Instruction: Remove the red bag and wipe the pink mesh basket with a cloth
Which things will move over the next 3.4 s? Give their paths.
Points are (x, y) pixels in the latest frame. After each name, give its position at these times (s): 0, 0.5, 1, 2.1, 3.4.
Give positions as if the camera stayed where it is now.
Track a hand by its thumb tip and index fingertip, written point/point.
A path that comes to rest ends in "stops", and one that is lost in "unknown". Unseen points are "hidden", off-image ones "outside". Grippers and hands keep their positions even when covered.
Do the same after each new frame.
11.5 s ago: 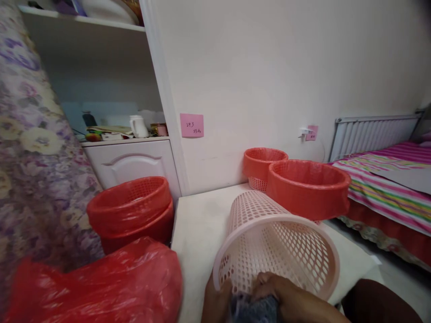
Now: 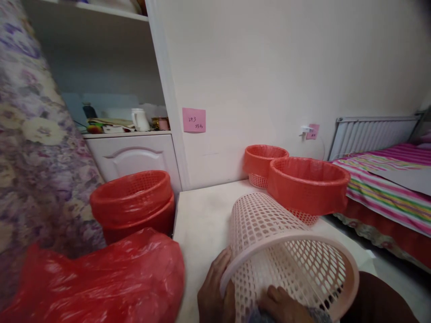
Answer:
pink mesh basket: (281, 253) (268, 248) (279, 253) (275, 253) (285, 249)
blue-grey cloth: (257, 316) (270, 285) (280, 260) (284, 322) (294, 279)
left hand: (226, 277)/(229, 255) (215, 277)/(215, 250) (225, 291)/(231, 249) (228, 275)/(229, 246) (241, 282)/(240, 247)

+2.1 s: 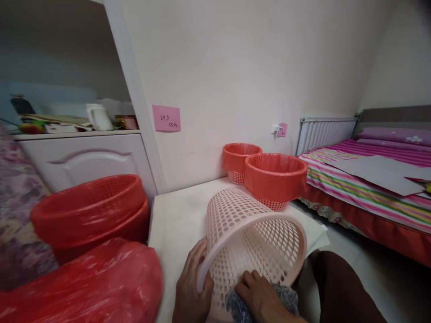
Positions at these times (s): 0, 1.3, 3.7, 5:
pink mesh basket: (248, 242) (256, 238) (255, 240) (251, 242)
blue-grey cloth: (259, 303) (267, 263) (249, 267) (258, 305)
left hand: (205, 271)/(205, 244) (218, 275)/(216, 243) (216, 270)/(211, 242) (209, 273)/(209, 246)
right hand: (247, 315)/(237, 295) (240, 264)/(231, 246) (242, 282)/(229, 256) (254, 316)/(240, 298)

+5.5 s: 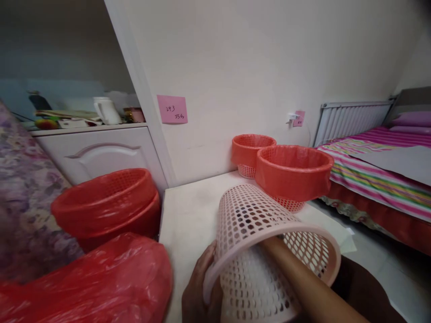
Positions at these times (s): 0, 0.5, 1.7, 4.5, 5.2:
pink mesh basket: (266, 247) (276, 245) (267, 245) stops
blue-grey cloth: (270, 287) (269, 266) (256, 258) (255, 287) hidden
left hand: (217, 276)/(211, 249) (225, 275)/(221, 248) (218, 276)/(214, 246) (219, 280)/(216, 252) (227, 283)/(224, 250)

